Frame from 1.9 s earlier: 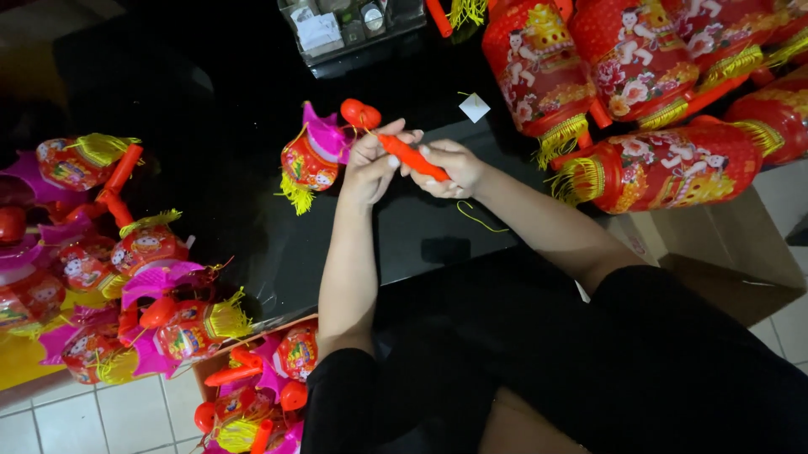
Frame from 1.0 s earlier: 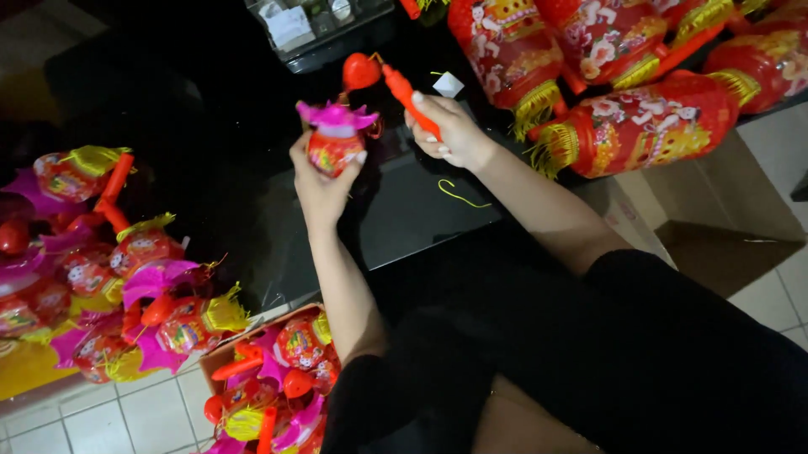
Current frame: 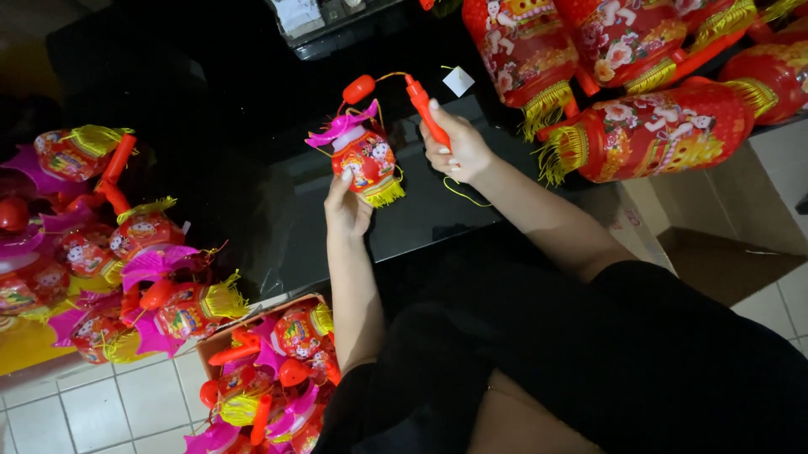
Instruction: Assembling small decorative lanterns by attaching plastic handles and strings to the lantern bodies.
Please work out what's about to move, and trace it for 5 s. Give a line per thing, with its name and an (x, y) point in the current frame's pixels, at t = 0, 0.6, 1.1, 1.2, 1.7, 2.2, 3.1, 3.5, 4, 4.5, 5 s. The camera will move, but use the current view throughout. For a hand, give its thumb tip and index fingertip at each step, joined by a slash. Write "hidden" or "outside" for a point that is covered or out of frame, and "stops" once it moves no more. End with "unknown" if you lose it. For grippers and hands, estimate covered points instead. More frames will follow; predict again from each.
small red lantern with pink roof: (364, 160) (376, 161) (395, 183) (396, 194) (385, 177) (292, 173) stops
red plastic handle tube: (429, 115) (441, 125) (449, 158) (451, 167) (443, 151) (432, 122) (414, 109) (409, 105) stops
left hand: (348, 167)/(356, 150) (370, 187)/(360, 143) (391, 223)/(389, 203) (392, 226)/(395, 221) (397, 209)/(373, 171) (311, 164)/(274, 158) (385, 96)/(393, 91) (366, 91)/(373, 92) stops
right hand: (433, 103)/(427, 136) (443, 110)/(425, 132) (464, 190)/(438, 180) (472, 205)/(443, 195) (442, 153)/(429, 142) (425, 105)/(414, 119) (409, 117)/(407, 101) (424, 116)/(429, 112) (420, 111)/(422, 102) stops

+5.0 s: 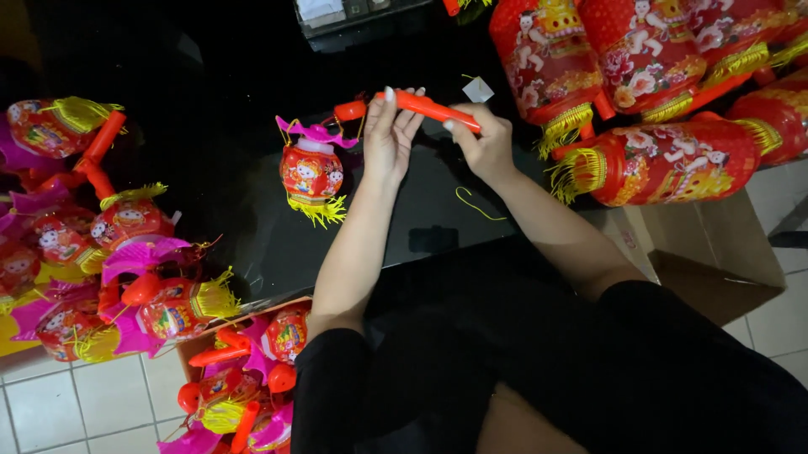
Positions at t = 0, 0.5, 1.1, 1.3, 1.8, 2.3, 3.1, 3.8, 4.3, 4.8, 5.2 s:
small red lantern with pink roof: (312, 170) (312, 170) (312, 170) (312, 170) (312, 170) (312, 170) (312, 170) (297, 154) (300, 144) (300, 142) (306, 134)
red plastic handle tube: (436, 111) (408, 164) (439, 60) (417, 112) (423, 91) (450, 91) (419, 117) (424, 117) (422, 109) (418, 114) (419, 119)
blue and white battery: hidden (381, 118) (398, 127) (395, 125) (411, 98) (419, 97) hidden hidden hidden hidden hidden
blue and white battery: hidden hidden (410, 127) (408, 115) (419, 101) (433, 86) stops
left hand: (389, 92)/(393, 97) (357, 99)/(375, 95) (382, 98)/(403, 101) (380, 99)/(405, 90) (370, 94)/(380, 84) (381, 97)/(383, 86) (386, 98)/(391, 85) (388, 101)/(393, 83) (387, 96)/(388, 83) (383, 98)/(382, 81) (383, 101)/(385, 85)
right hand: (447, 122)/(449, 111) (398, 172)/(405, 161) (462, 15)/(443, 29) (392, 130)/(411, 108) (409, 110)/(418, 89) (440, 85)/(439, 78) (424, 126)/(423, 126) (426, 127)/(435, 118) (428, 121)/(429, 111) (426, 127)/(428, 114) (433, 114)/(423, 119)

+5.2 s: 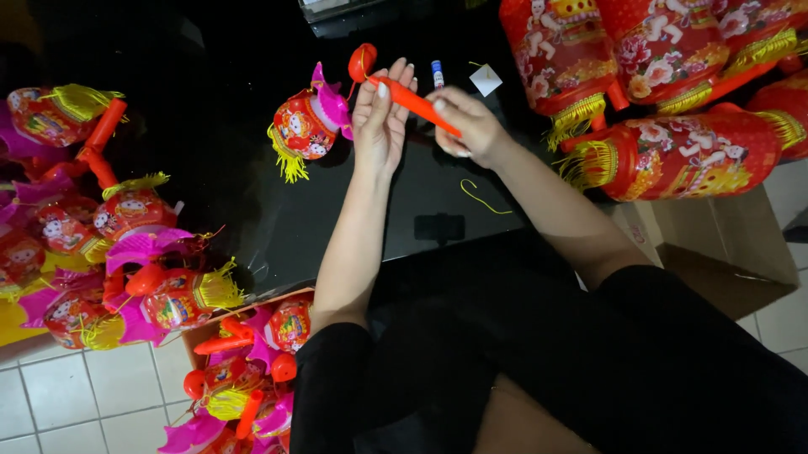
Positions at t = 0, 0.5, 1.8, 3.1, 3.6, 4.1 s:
small red lantern with pink roof: (304, 125) (309, 111) (340, 86) (383, 93) outside outside
red plastic handle tube: (422, 108) (420, 105) (431, 119) (450, 117) (527, 21) outside
left hand: (384, 90)/(387, 73) (388, 92)/(385, 68) (414, 115)/(405, 92) (399, 118)/(380, 58) outside outside
right hand: (436, 103)/(425, 108) (432, 106)/(425, 109) (448, 102)/(438, 108) (431, 112)/(433, 128) outside outside

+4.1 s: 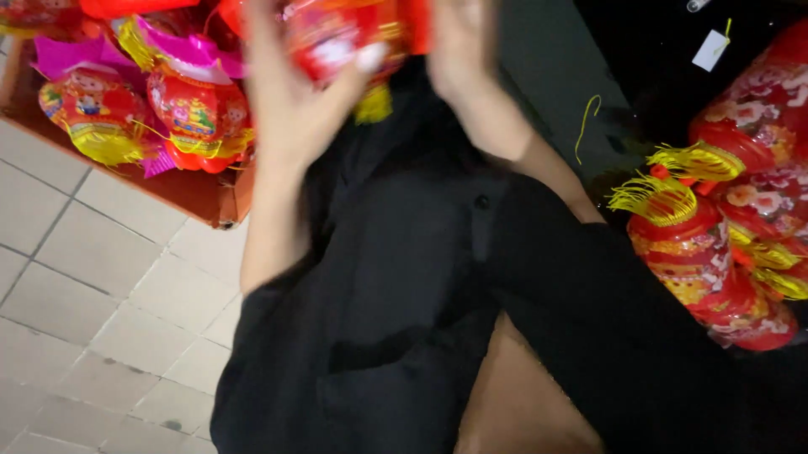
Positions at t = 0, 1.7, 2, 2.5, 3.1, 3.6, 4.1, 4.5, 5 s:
small red lantern with pink roof: hidden (2, 154) (15, 157) outside (11, 172) (364, 134) (381, 113) (364, 142) (358, 113)
red plastic handle tube: (102, 185) (102, 185) (102, 185) (102, 185) (191, 171) (420, 190) (427, 149) (419, 165) (413, 147)
left hand: (374, 45)/outside (68, 122)/(35, 76) (69, 140)/(39, 118) (57, 152)/(2, 127) (85, 183)/(69, 162) (347, 169)/(341, 122) (330, 169)/(313, 146) (389, 174)/(360, 152) (355, 140)/(353, 98)
right hand: outside (354, 113)/(349, 94) (361, 109)/(354, 94) (363, 112)/(356, 93) (346, 149)/(355, 101) (412, 164)/(432, 60) (408, 125)/(414, 65) (374, 144)/(370, 89) (373, 93)/(360, 32)

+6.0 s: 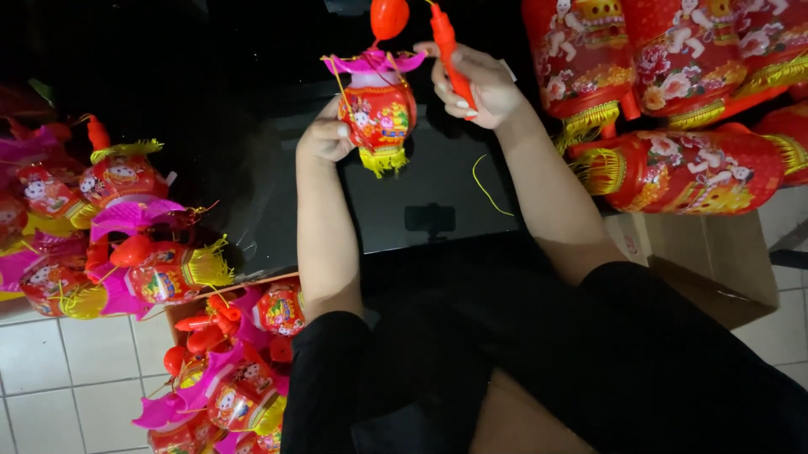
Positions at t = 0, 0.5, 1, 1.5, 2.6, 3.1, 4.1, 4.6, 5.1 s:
small red lantern with pink roof: (377, 113) (373, 140) (357, 133) (348, 111) (315, 135) (317, 98) (317, 98) (298, 91) (288, 86)
red plastic handle tube: (452, 59) (442, 73) (444, 78) (439, 86) (429, 94) (431, 81) (423, 95) (400, 75) (401, 67)
left hand: (349, 134)/(379, 91) (338, 156)/(387, 112) (320, 150)/(375, 102) (316, 138)/(366, 98) (316, 129)/(305, 110) (435, 87)/(435, 97) (402, 68)/(409, 53) (363, 61)/(369, 47) (358, 61)/(358, 47)
right hand: (455, 57)/(428, 54) (447, 56)/(427, 50) (449, 59)/(414, 61) (443, 78)/(409, 67) (426, 85)/(414, 69) (430, 64)/(418, 77) (416, 80)/(407, 92) (419, 78)/(414, 99) (430, 70)/(441, 98)

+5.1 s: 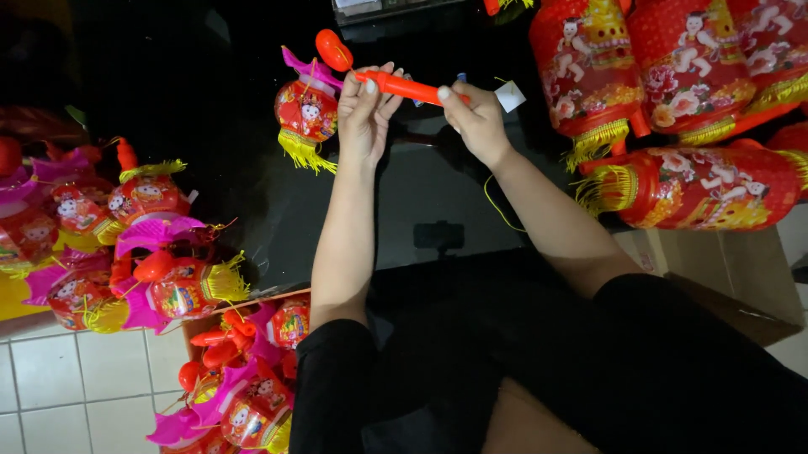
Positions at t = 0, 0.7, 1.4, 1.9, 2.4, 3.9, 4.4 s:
small red lantern with pink roof: (307, 108) (303, 108) (287, 92) stops
red plastic handle tube: (414, 90) (413, 89) (410, 89) (403, 94) hidden (390, 110) (397, 98)
left hand: (373, 85)/(373, 72) (369, 83)/(368, 74) (363, 83)/(360, 77) (358, 90)/(351, 70) unknown
right hand: (442, 92)/(453, 118) (434, 96)/(437, 86) (443, 95)/(429, 84) (445, 103)/(431, 91) (446, 100)/(447, 113) (417, 62)/(404, 57) (446, 83)/(447, 75)

